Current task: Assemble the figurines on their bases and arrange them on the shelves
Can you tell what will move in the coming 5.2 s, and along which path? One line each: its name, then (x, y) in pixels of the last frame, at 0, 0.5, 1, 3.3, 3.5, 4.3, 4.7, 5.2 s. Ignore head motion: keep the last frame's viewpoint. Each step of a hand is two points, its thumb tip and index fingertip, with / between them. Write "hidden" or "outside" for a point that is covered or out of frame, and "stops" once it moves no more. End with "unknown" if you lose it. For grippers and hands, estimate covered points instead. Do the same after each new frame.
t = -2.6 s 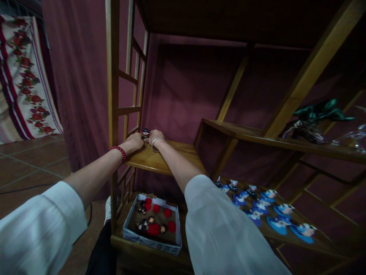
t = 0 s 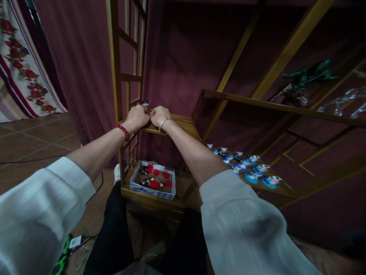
black-haired figurine in red: (161, 185) (161, 185) (161, 185) (154, 181) stops
left hand: (148, 115)/(149, 114) (149, 123)/(153, 121) (148, 145)/(155, 142) (148, 178)/(150, 176) unknown
right hand: (150, 117)/(151, 116) (153, 123)/(154, 123) (156, 144)/(154, 142) (153, 184)/(152, 179) (153, 182)/(153, 177) (154, 182)/(155, 179) stops

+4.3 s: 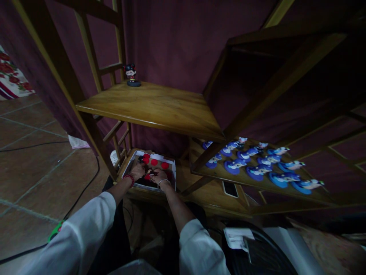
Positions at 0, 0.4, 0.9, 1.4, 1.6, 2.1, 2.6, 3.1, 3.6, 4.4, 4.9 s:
round red base: (146, 160) (146, 160) hidden hidden hidden hidden (147, 163) (146, 168) (149, 169) stops
left hand: (144, 169)/(146, 168) (146, 169)/(145, 166) (147, 165)/(145, 162) (149, 162)/(147, 162) (149, 162)/(148, 163) (150, 164)/(149, 166) (150, 167)/(151, 166) (146, 169)/(147, 166) (147, 172)/(148, 165) (147, 172)/(146, 170) (147, 175)/(144, 173)
right hand: (151, 176)/(151, 172) (151, 176)/(150, 172) (151, 176)/(151, 172) (152, 175)/(152, 172) (152, 174)/(153, 172) (152, 174)/(153, 171) (153, 173)/(154, 170) (155, 171)/(157, 168) (155, 170)/(157, 165) (154, 171)/(157, 166) (152, 173)/(155, 167)

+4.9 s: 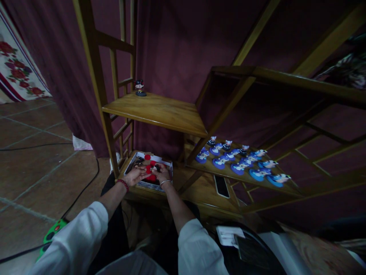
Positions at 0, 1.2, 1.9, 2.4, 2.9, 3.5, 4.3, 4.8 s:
left hand: (147, 172)/(145, 169) (147, 170)/(146, 169) (148, 170)/(146, 170) (148, 170)/(147, 170) (148, 171)/(147, 171) (148, 171)/(147, 171) (151, 175)/(152, 171) (152, 175)/(154, 171)

